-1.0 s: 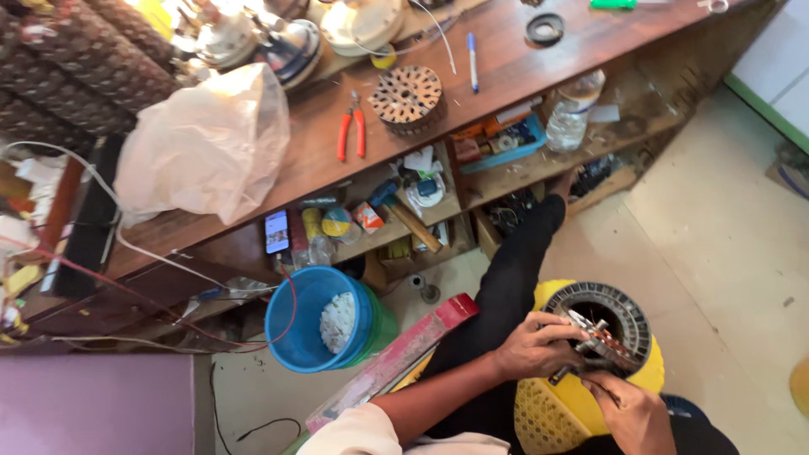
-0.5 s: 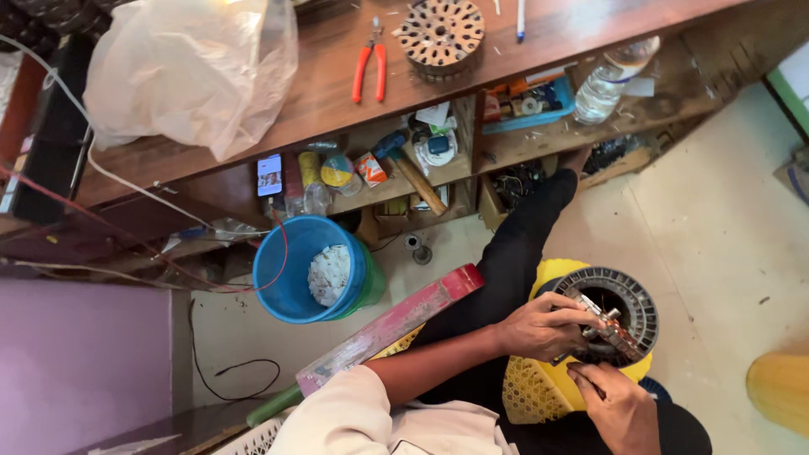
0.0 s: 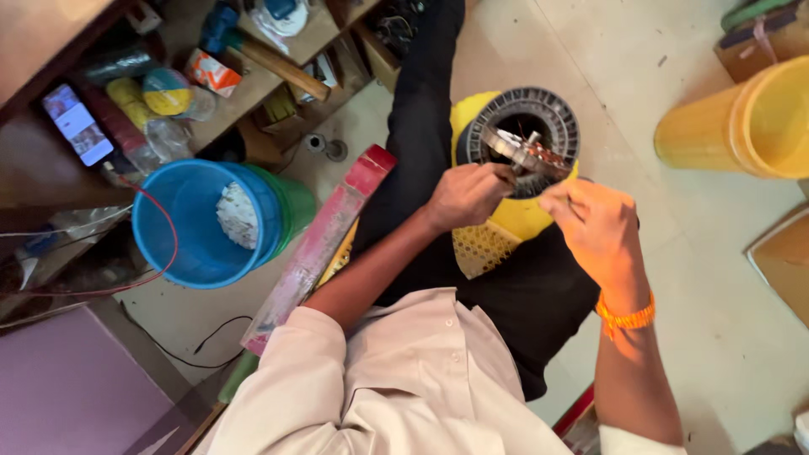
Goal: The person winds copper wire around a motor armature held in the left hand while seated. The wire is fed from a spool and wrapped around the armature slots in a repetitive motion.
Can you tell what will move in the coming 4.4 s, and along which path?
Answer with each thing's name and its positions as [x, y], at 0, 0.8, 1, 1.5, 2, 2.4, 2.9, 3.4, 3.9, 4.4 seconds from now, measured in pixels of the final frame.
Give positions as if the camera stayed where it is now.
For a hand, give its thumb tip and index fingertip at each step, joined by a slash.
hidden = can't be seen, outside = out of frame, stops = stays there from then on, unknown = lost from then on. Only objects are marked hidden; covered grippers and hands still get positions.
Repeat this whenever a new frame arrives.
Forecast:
left hand: [502, 193]/[504, 188] [513, 167]/[502, 165] [518, 173]/[518, 161] [518, 166]/[544, 128] [512, 163]/[548, 125] [514, 186]/[540, 182] [518, 174]/[515, 173] [514, 161]/[513, 167] [513, 167]/[510, 169] [518, 176]/[517, 175]
right hand: [549, 204]/[556, 201] [567, 141]/[570, 140] [584, 139]/[590, 139] [597, 158]/[595, 160] [536, 202]/[538, 198] [525, 199]/[527, 195] [551, 145]/[555, 148] [538, 124]/[539, 125] [544, 118]/[549, 119] [546, 117]/[551, 116]

